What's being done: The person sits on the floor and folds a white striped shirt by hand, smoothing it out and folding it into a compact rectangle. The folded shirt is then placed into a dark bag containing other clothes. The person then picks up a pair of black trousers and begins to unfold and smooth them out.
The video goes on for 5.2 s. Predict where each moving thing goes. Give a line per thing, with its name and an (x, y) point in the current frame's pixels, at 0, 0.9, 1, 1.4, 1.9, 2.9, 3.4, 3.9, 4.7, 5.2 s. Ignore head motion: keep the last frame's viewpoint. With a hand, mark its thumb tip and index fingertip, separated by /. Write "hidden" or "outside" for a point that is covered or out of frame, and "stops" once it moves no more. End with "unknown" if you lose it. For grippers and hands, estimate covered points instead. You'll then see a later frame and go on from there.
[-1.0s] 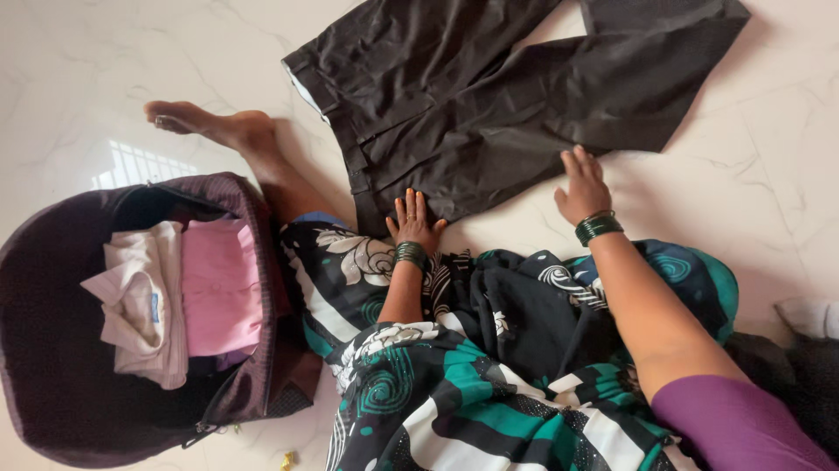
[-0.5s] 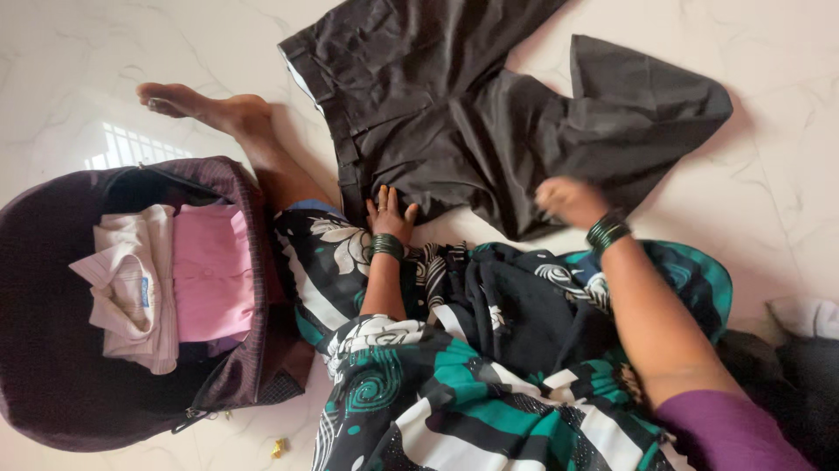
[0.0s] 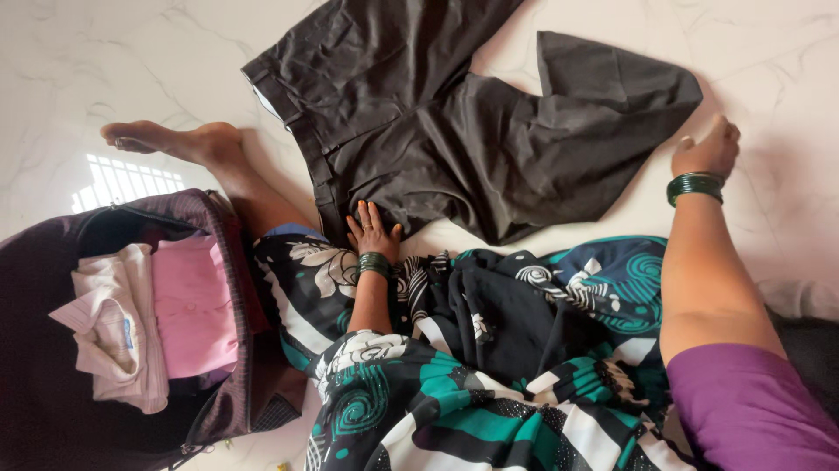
black trousers: (439, 102) (472, 117) (471, 116) (462, 113) (459, 112) (417, 105) (417, 104) (415, 159) (426, 162) (440, 163)
left hand: (400, 227)/(369, 203) (400, 225)/(373, 197) (401, 226)/(374, 197) (399, 226)/(370, 198) (400, 228)/(371, 200) (338, 182)/(301, 161) (388, 160)/(359, 134) (363, 191)/(351, 184) (364, 191)/(345, 174) (368, 191)/(351, 176)

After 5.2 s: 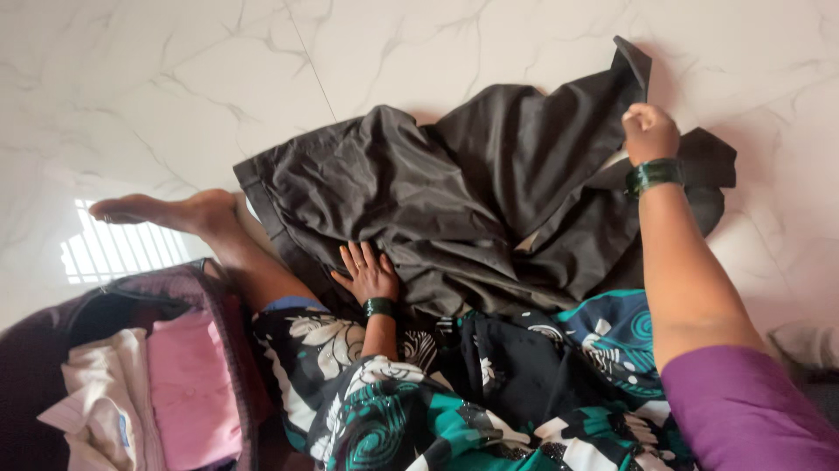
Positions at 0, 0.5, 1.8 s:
black trousers: (452, 222) (446, 219) (463, 198)
right hand: (622, 118)/(627, 114) outside (716, 150)/(743, 135)

